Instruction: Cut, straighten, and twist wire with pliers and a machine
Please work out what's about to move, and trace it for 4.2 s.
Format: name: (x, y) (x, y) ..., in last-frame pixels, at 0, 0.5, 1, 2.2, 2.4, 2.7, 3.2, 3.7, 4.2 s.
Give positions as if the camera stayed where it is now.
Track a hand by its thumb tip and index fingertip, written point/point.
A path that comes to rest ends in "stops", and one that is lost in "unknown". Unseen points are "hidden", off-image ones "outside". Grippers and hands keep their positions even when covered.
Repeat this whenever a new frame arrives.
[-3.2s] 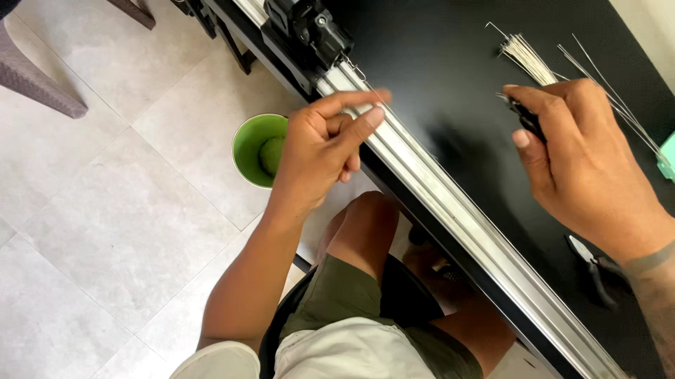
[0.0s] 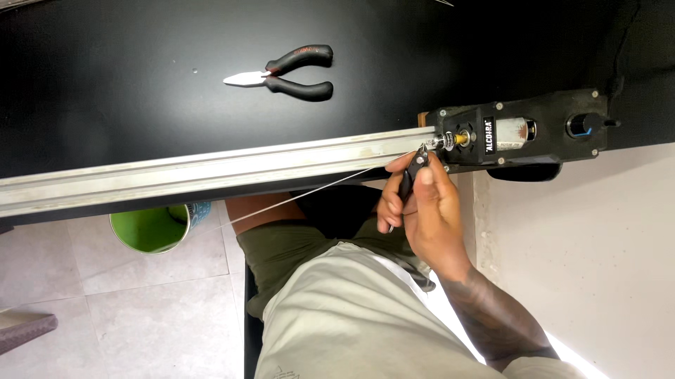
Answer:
black-handled flush cutters: (412, 177) (500, 228) (308, 158) outside (400, 6) (382, 204) (407, 187) (415, 180) (416, 249)
right hand: (430, 170)/(390, 168) (429, 201)/(462, 199) (319, 144)/(263, 139) outside (478, 73)/(447, 77) (397, 207)/(369, 203) (426, 173)/(398, 147) (431, 166)/(394, 156) (434, 241)/(397, 234)

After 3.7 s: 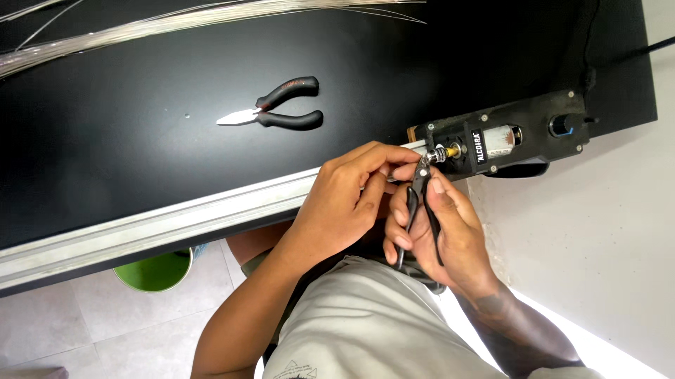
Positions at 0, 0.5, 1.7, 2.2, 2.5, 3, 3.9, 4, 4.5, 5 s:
black-handled flush cutters: (419, 197) (430, 264) (401, 258) (242, 299) (169, 307) outside outside outside outside outside
left hand: (381, 169)/(415, 162) (374, 184)/(414, 170) (375, 194)/(415, 179) (318, 292)/(320, 279) (258, 293)/(254, 282) outside outside outside outside outside
right hand: (432, 183)/(396, 176) (446, 254)/(409, 251) (412, 271)/(387, 290) (241, 299)/(215, 277) (172, 316)/(150, 312) outside outside outside outside outside

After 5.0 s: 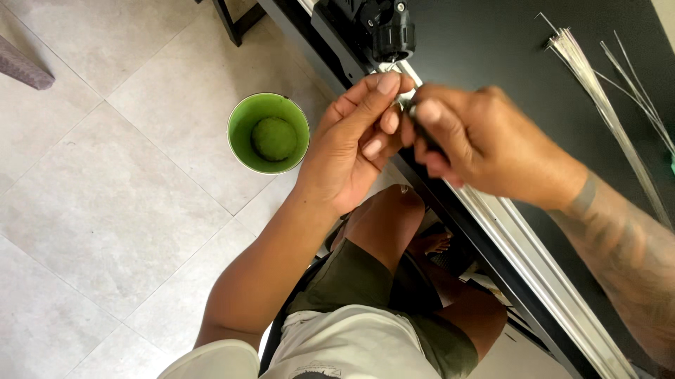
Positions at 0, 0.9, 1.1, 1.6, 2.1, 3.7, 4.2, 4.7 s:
black-handled flush cutters: (417, 118) (552, 166) (550, 175) stops
left hand: (389, 86)/(408, 86) (339, 147)/(358, 145) (441, 215)/(444, 210) (579, 233)/(566, 241) (635, 185)/(630, 192) unknown
right hand: (416, 108)/(428, 146) (535, 176)/(563, 158) (593, 102)/(596, 100) (594, 60)/(602, 62) (617, 57)/(621, 64) (660, 222)/(667, 210) (674, 336)/(664, 297) (580, 356)/(613, 321)

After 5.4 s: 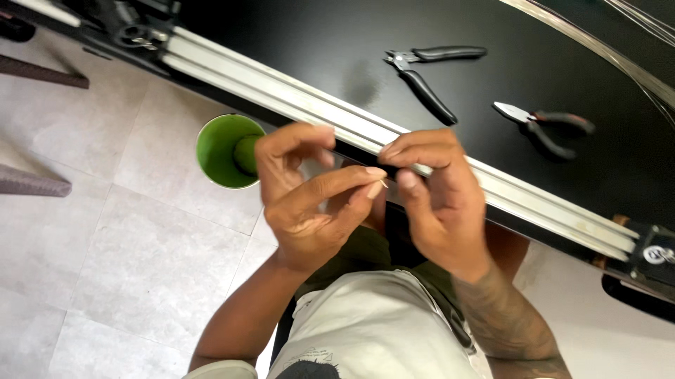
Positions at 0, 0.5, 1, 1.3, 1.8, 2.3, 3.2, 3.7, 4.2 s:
flat-nose pliers with black and red handles: (539, 123) (539, 123) (539, 123) (539, 123) (539, 123) (539, 123) (539, 123) (540, 125) (429, 57)
thin silver wire strands: (384, 184) (285, 139) (260, 126) (246, 119) (224, 108) (237, 114) (260, 124) hidden hidden
left hand: (373, 172)/(373, 171) (279, 158)/(275, 143) (185, 150)/(175, 135) (158, 93)/(123, 69) (137, 20)/(149, 19) outside/(147, 14) outside/(140, 28) (184, 32)/(175, 38) (164, 39)/(159, 34)
right hand: (406, 170)/(395, 162) (288, 137)/(289, 129) (178, 49)/(178, 55) (185, 59)/(179, 62) (182, 31)/(177, 41) (171, 28)/outside (187, 19)/(193, 37) (522, 105)/(525, 85) (432, 74)/(396, 39)

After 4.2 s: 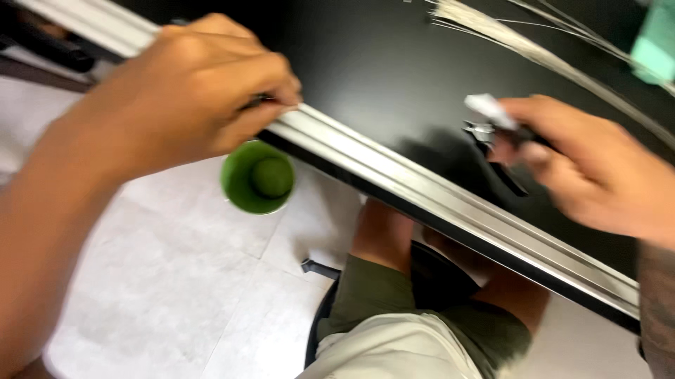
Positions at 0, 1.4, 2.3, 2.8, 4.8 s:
flat-nose pliers with black and red handles: (517, 128) (350, 105) (354, 103) (379, 53) outside
thin silver wire strands: hidden (340, 180) (356, 195) (316, 112) (666, 259)
left hand: (278, 101)/(279, 100) (287, 89)/(280, 90) (286, 94)/(284, 111) (264, 73)/(272, 102) (628, 237)/(629, 264)
right hand: (534, 153)/(494, 113) (385, 108)/(335, 87) (344, 107)/(376, 92) (354, 92)/(358, 86) outside

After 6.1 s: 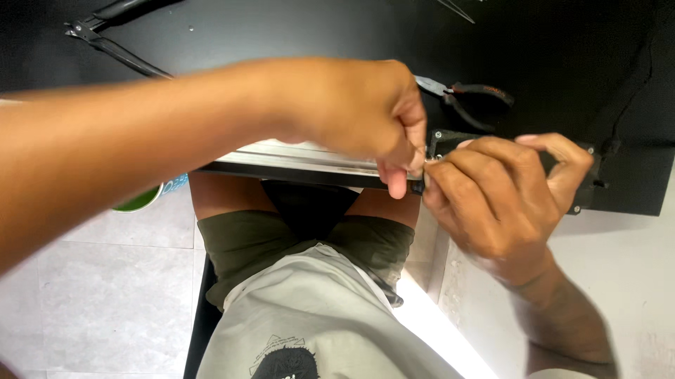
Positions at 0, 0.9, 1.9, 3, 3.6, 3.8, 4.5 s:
flat-nose pliers with black and red handles: (461, 97) (461, 97) (461, 97) (400, 207) (400, 204) (405, 203) (367, 213)
left hand: (412, 163)/(409, 180) (450, 157)/(436, 154) (426, 146)/(416, 158) (420, 169)/(419, 157) (419, 167)/(419, 158) (424, 165)/(420, 158) (418, 149)/(399, 161)
right hand: (433, 162)/(436, 170) (458, 159)/(458, 156) (497, 129)/(496, 114) (399, 210)/(382, 210) (399, 207)/(376, 211) (405, 206)/(383, 211) (390, 200)/(362, 212)

